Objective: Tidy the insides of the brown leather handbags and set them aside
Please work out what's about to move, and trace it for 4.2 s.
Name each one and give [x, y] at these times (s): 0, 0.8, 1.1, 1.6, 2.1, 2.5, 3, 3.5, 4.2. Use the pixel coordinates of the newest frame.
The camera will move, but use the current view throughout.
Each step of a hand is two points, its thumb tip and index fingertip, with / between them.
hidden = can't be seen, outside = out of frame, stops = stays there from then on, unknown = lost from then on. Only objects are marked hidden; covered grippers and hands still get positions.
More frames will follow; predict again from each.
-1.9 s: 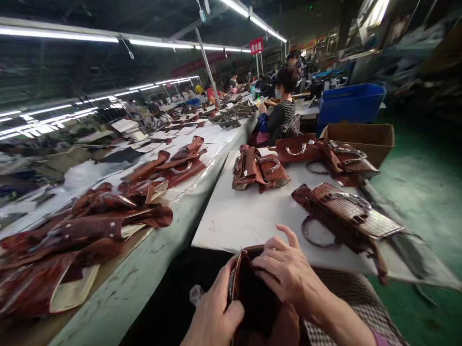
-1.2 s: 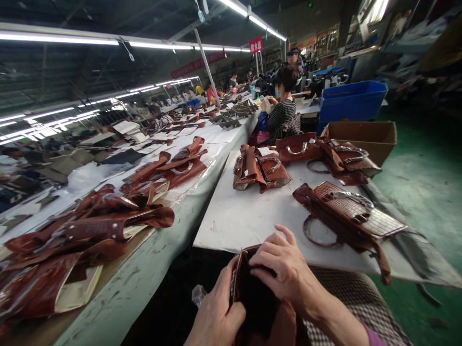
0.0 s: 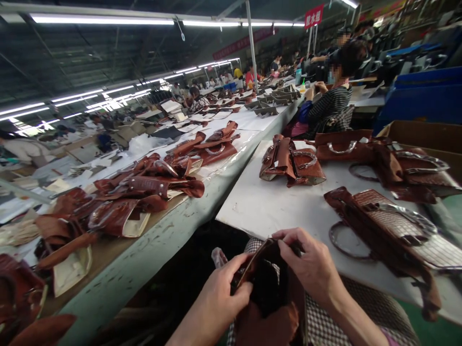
brown leather handbag: [269, 298] [263, 285] [264, 285] [264, 285] [263, 286] [264, 294] [267, 297] [265, 279] [265, 269]
left hand: [247, 281]/[259, 252] [242, 266]/[250, 256] [244, 267]/[252, 257] [244, 268]/[253, 256] [250, 276]/[252, 262] [246, 286]/[248, 272] [241, 283]/[247, 281] [249, 264]/[252, 247] [252, 239]/[254, 251]
right hand: [283, 243]/[285, 250] [298, 272]/[277, 253] [274, 260]/[272, 249] [272, 246]/[266, 243] [270, 241]/[272, 247] [273, 236]/[273, 241] [274, 237]/[275, 243] [268, 238]/[268, 243] [267, 253]/[273, 227]

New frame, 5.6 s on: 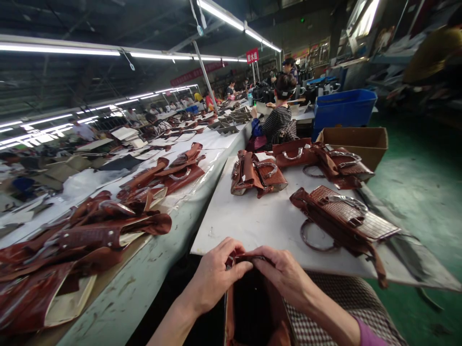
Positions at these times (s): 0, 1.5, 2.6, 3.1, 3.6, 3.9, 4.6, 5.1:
brown leather handbag: [256, 304] [247, 322] [263, 325] [275, 335] [266, 330] [255, 311] [258, 298] [268, 306]
left hand: [246, 261]/[247, 261] [232, 274]/[234, 285] [238, 270]/[243, 277] [243, 261]/[246, 263] [242, 260]/[246, 265] [240, 262]/[245, 268] [245, 251]/[247, 255] [249, 253]/[250, 257]
right hand: [255, 260]/[244, 260] [274, 326]/[259, 299] [278, 306]/[261, 287] [290, 338]/[275, 314] [288, 305]/[281, 322] [272, 304]/[263, 304] [270, 273]/[260, 273] [262, 277]/[265, 277]

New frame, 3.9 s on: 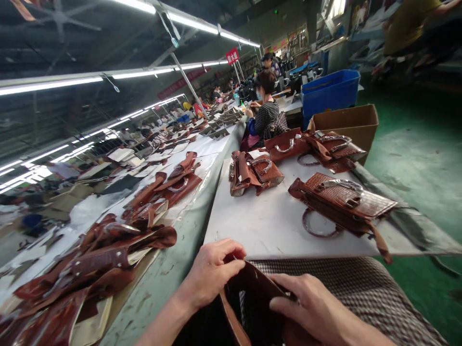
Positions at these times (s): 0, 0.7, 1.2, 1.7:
brown leather handbag: [258, 308] [262, 294] [272, 301] [277, 322]
left hand: [239, 262]/[244, 268] [244, 251]/[247, 254] [248, 253]/[249, 256] [254, 265]/[257, 272]
right hand: [275, 298]/[267, 299] [271, 268]/[263, 269] [264, 273]/[267, 272] [260, 270]/[257, 278]

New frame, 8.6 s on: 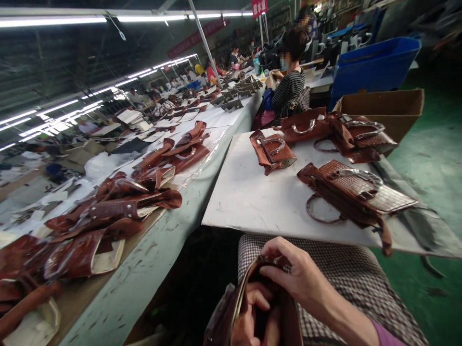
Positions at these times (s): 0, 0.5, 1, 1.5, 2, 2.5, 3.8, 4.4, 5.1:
brown leather handbag: [256, 308] [253, 314] [227, 331] [225, 340] [232, 319] [239, 310] [246, 301] [230, 316] [250, 287]
left hand: [269, 324]/[269, 312] [271, 305]/[262, 318] unknown
right hand: [265, 268]/[265, 264] [265, 260]/[263, 265] [251, 258]/[252, 261] [245, 262]/[245, 266] [241, 262]/[245, 265] [242, 260]/[245, 264] [252, 263]/[247, 254] [248, 260]/[248, 256] [227, 251]/[234, 240]

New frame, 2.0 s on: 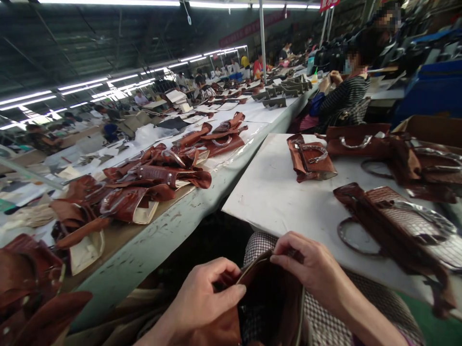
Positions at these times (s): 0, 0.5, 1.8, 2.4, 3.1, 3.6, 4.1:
brown leather handbag: [260, 306] [268, 300] [276, 295] [258, 301] [283, 284] [280, 267] [289, 277]
left hand: [241, 288]/[243, 289] [246, 288]/[245, 300] [272, 261]/[266, 265] [258, 278]/[248, 281] [258, 279]/[258, 251] [264, 245]/[274, 220] [298, 249]/[299, 243]
right hand: [274, 257]/[278, 261] [276, 256]/[280, 260] [286, 262]/[284, 252] [281, 257]/[283, 254] [267, 241]/[272, 234] [294, 278]/[292, 226] [319, 316]/[297, 263]

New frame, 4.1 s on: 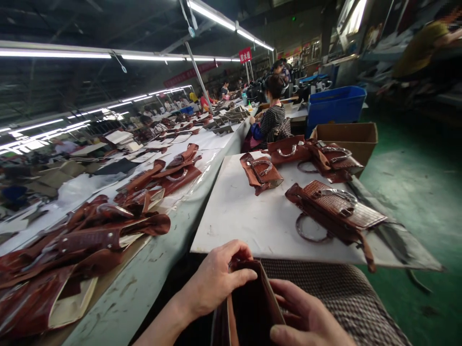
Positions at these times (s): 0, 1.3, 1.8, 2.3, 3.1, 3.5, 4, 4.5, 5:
brown leather handbag: [249, 308] [252, 322] outside outside [271, 344] outside [254, 326] [256, 327] [258, 327]
left hand: [252, 271]/[252, 265] [252, 294]/[257, 272] [268, 295]/[269, 298] [266, 291]/[262, 295] [269, 282]/[267, 290] [271, 287]/[266, 295] [258, 297]/[263, 272] [258, 283]/[262, 284] [262, 283]/[266, 287]
right hand: [278, 338]/[258, 286] [278, 344]/[259, 285] outside/[264, 293] outside [298, 336]/[279, 299] outside/[281, 299] [274, 306]/[260, 279] [276, 302]/[259, 278] [278, 302]/[259, 279]

